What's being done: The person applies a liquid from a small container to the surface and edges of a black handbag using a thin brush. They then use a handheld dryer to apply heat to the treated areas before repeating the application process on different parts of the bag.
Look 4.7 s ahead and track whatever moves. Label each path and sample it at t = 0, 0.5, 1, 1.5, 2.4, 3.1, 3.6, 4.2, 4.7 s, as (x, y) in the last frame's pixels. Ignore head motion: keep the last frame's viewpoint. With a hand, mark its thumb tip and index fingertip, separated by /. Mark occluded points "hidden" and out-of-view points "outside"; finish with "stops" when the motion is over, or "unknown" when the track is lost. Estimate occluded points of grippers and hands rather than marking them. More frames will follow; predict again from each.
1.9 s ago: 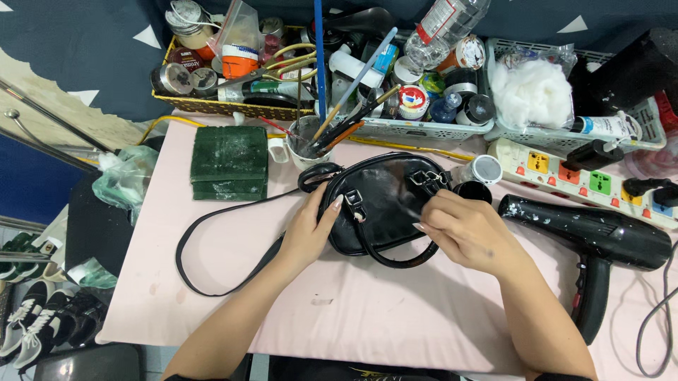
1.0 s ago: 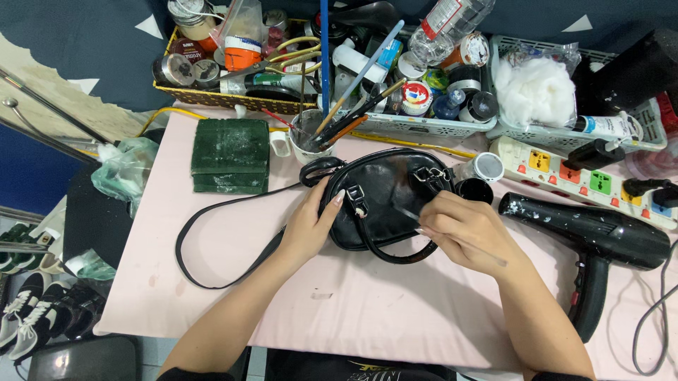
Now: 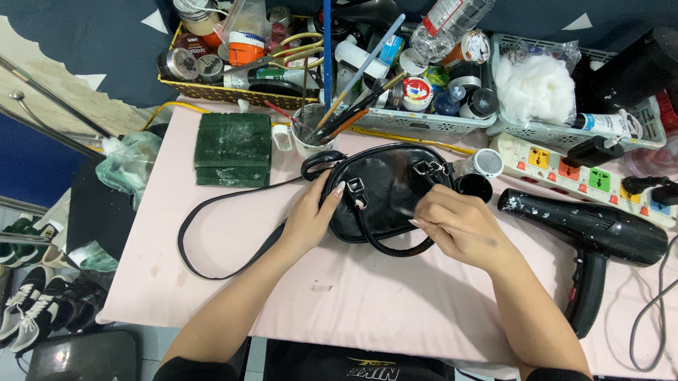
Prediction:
thin clear-handled brush: (445, 226) (441, 226) (440, 226) (444, 222) (446, 212) (435, 216) (442, 208) (450, 213) (451, 213)
right hand: (413, 222)/(427, 220) (412, 224)/(421, 222) (407, 224)/(418, 222) (410, 216)/(419, 215) (414, 206)/(424, 207) (405, 212)/(414, 211) (415, 203)/(425, 203) stops

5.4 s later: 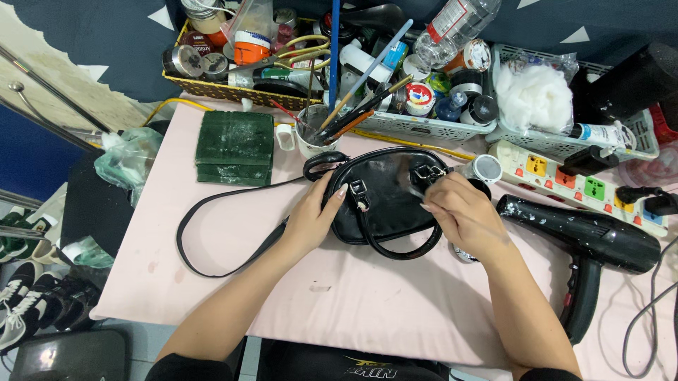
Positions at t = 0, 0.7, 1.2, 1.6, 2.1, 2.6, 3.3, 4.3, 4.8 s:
thin clear-handled brush: (456, 215) (453, 210) (449, 206) (443, 201) (434, 203) (442, 198) (440, 200) (454, 212) (470, 212)
right hand: (421, 204)/(431, 202) (422, 205)/(431, 204) (426, 202)/(435, 204) (409, 196)/(418, 189) (402, 196)/(416, 192) (413, 200)/(425, 196) (417, 204)/(432, 202) (429, 213)/(442, 209) (441, 214)/(454, 215)

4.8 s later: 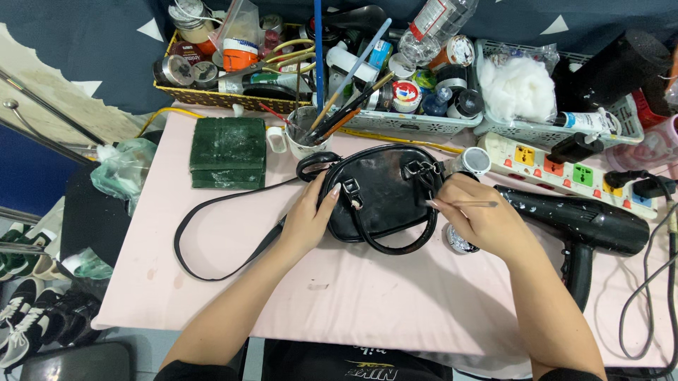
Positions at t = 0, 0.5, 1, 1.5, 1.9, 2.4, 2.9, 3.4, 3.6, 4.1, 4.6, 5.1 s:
black leather handbag: (379, 195) (380, 195) (380, 194) (387, 204) (388, 205) (387, 204) (382, 217) (386, 227) (387, 228) (386, 226) stops
thin clear-handled brush: (461, 203) (463, 230) (510, 254) (452, 267) (454, 269) (565, 276) (509, 237) (490, 206) (489, 206) (486, 210) hidden hidden
black hair dryer: (579, 221) (579, 221) (579, 221) (579, 221) (579, 221) (579, 221) (579, 221) (579, 221) (579, 221) (578, 224) (617, 220) (518, 219)
left hand: (335, 190)/(327, 171) (335, 192)/(326, 171) (332, 188)/(327, 170) (340, 204)/(331, 176) (341, 204)/(332, 178) (335, 194)/(330, 182) (330, 222)/(324, 207) (335, 236)/(328, 217) (335, 236)/(326, 217) (336, 233)/(328, 214) stops
right hand: (433, 207)/(446, 207) (437, 231)/(447, 225) (478, 233)/(484, 233) (436, 252)/(446, 252) (430, 250)/(443, 251) (559, 256)/(560, 258) (512, 244)/(513, 231) (512, 238)/(494, 209) (512, 238)/(493, 211) (549, 271)/(590, 273) (570, 273)/(589, 280) (547, 268)/(574, 253)

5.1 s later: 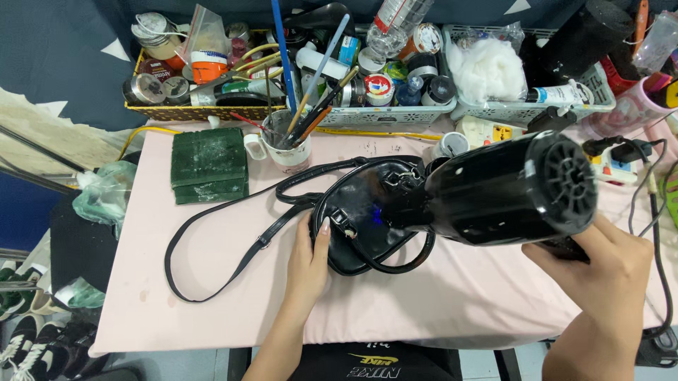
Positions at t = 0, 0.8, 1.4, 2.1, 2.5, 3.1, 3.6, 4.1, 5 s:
black hair dryer: (498, 196) (485, 192) (522, 191) (499, 198) (487, 200) (511, 199) (474, 190) (459, 212) (471, 183)
right hand: (530, 240)/(553, 223) (513, 229)/(533, 204) (549, 219)/(576, 197) (530, 223)/(555, 202) (530, 211)/(545, 206) (543, 223)/(566, 207) (507, 209)/(529, 198) (510, 224)/(520, 206) (502, 206)/(527, 192)

